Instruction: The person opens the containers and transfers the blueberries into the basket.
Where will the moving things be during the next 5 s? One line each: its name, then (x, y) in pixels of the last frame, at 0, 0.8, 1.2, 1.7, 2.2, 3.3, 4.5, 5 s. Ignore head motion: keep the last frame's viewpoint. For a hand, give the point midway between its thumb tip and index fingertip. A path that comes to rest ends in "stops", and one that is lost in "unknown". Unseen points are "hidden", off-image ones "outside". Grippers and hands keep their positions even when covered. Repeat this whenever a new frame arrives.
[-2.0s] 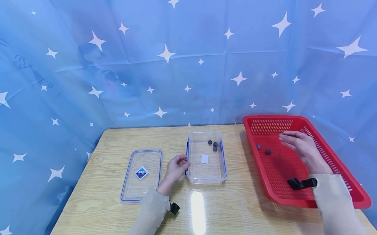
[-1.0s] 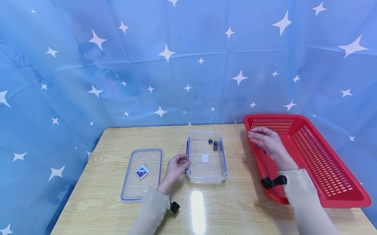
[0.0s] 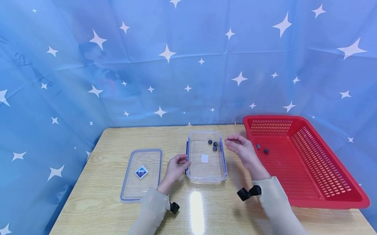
dark blueberry: (215, 149) (215, 149) (215, 149) (212, 147) (207, 145) (193, 147) (191, 152) (194, 147)
right hand: (232, 140) (218, 149) (217, 149) (215, 147) (213, 145) (201, 147) (197, 154) (198, 148)

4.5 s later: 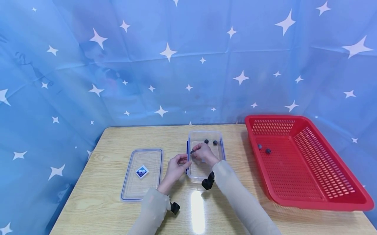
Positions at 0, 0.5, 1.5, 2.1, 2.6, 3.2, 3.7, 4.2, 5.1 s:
dark blueberry: (192, 152) (194, 147) (219, 136) (247, 134) (270, 133) (280, 135) (281, 143) (273, 166) hidden
right hand: (198, 153) (199, 148) (225, 136) (252, 135) (275, 132) (287, 136) (287, 144) (288, 139) (253, 128)

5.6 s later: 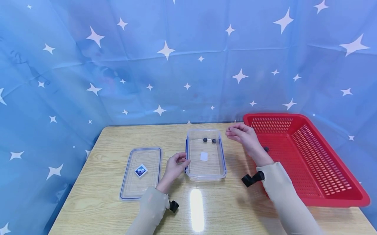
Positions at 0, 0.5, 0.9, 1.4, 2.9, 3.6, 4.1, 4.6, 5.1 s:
dark blueberry: (205, 140) (205, 140) (205, 140) (205, 140) (201, 140) (194, 141) (192, 141) (191, 145) (194, 140)
right hand: (234, 127) (224, 130) (218, 132) (213, 135) (207, 138) (200, 140) (197, 141) (195, 145) (197, 142)

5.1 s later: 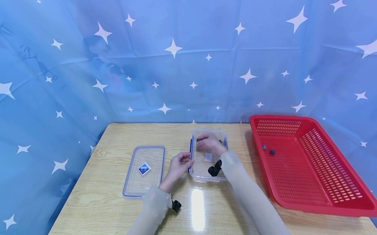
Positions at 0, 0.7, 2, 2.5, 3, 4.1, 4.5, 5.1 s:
dark blueberry: (199, 140) (205, 132) (242, 127) (260, 130) (280, 134) (285, 149) (283, 152) (274, 178)
right hand: (202, 142) (208, 133) (244, 128) (263, 131) (282, 136) (289, 151) (288, 152) (286, 144)

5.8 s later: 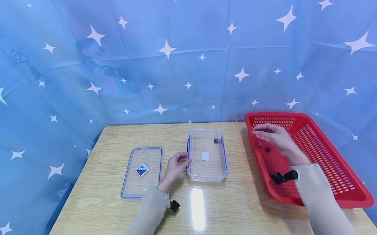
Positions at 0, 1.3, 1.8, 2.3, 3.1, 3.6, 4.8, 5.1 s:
dark blueberry: (216, 141) (216, 141) (216, 141) hidden hidden (212, 140) (195, 139) (193, 140)
right hand: (260, 130) (224, 130) (218, 134) (218, 138) (218, 140) (215, 139) (200, 141) (198, 142)

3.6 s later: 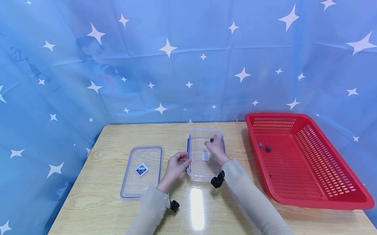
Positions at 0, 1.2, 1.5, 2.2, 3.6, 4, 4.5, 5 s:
dark blueberry: (212, 140) (195, 139) (193, 139) (193, 142) (191, 149) (193, 145) (204, 139) (219, 137)
right hand: (216, 139) (201, 141) (199, 141) (198, 143) (197, 151) (198, 148) (208, 140) (225, 137)

